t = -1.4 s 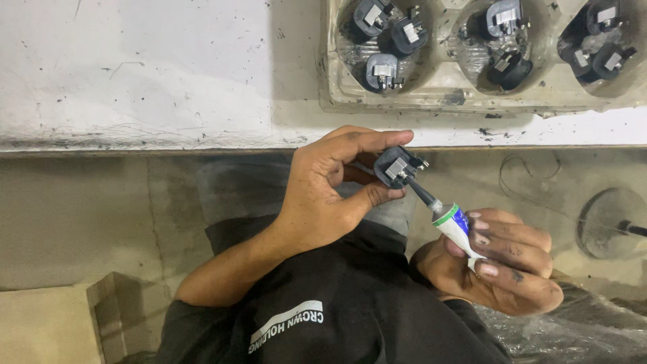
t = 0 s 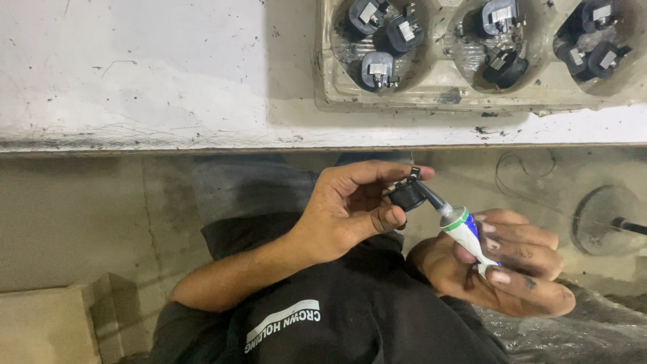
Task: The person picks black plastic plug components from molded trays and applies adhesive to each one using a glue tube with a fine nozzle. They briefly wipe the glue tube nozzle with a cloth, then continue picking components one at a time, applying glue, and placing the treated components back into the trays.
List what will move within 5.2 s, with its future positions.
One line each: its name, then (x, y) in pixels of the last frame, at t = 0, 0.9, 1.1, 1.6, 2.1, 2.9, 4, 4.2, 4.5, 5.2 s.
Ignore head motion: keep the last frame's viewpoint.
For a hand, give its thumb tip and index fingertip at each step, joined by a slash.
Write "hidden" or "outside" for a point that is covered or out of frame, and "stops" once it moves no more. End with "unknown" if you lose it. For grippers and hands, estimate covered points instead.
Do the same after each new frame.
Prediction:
white glue tube with fine nozzle: (461, 229) (531, 266) (533, 259) (521, 252) (506, 244) (503, 239) (440, 242) (438, 242) (444, 240) (444, 243)
black plastic plug component: (407, 193) (429, 142) (480, 46) hidden hidden hidden (469, 50) stops
black plastic plug component: (504, 67) (504, 67) (504, 67) (504, 67) (504, 67) hidden (363, 190) (365, 188) (372, 191) (376, 187)
left hand: (399, 217)/(414, 172) (436, 169)/(449, 125) (484, 71)/(504, 13) (444, 76)/(450, 16) (444, 59)/(456, 22) (542, 77)/(578, 54) (366, 198)/(377, 164) (365, 199)/(378, 156) (371, 203)/(385, 162) (376, 203)/(387, 157)
right hand: (476, 232)/(513, 270) (549, 283)/(585, 309) (553, 280)/(581, 303) (539, 268)/(567, 293) (517, 256)/(555, 280) (519, 249)/(550, 269) (427, 255)/(466, 259) (431, 255)/(469, 260) (438, 255)/(472, 258) (445, 254)/(475, 263)

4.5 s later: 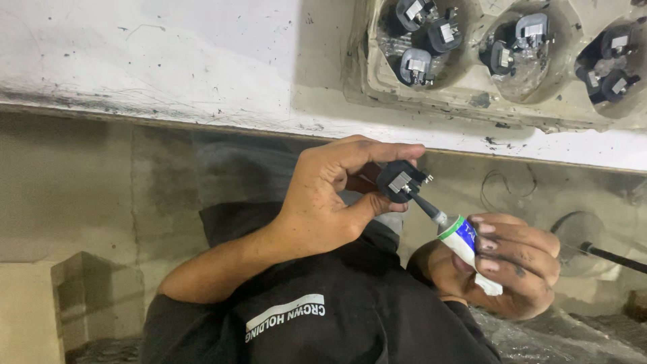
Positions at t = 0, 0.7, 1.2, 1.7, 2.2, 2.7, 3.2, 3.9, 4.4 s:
white glue tube with fine nozzle: (458, 236) (459, 238) (480, 244) (474, 233) (468, 234) (524, 270) (519, 261) (496, 242) (481, 222)
black plastic plug component: (400, 181) (401, 178) (421, 200) (418, 195) (412, 196) (434, 144) (536, 77) (494, 83) (494, 83)
left hand: (394, 194)/(417, 153) (397, 195)/(417, 150) (420, 226)/(436, 177) (415, 218)/(431, 174) (398, 205)/(426, 184) (436, 169)/(448, 118) (519, 94)/(561, 56) (492, 35)/(496, 16) unknown
right hand: (452, 249)/(483, 255) (461, 248)/(486, 259) (485, 257)/(515, 272) (469, 241)/(502, 256) (480, 244)/(508, 259) (548, 293)/(566, 301) (535, 279)/(553, 289) (501, 260)/(526, 264) (483, 241)/(509, 242)

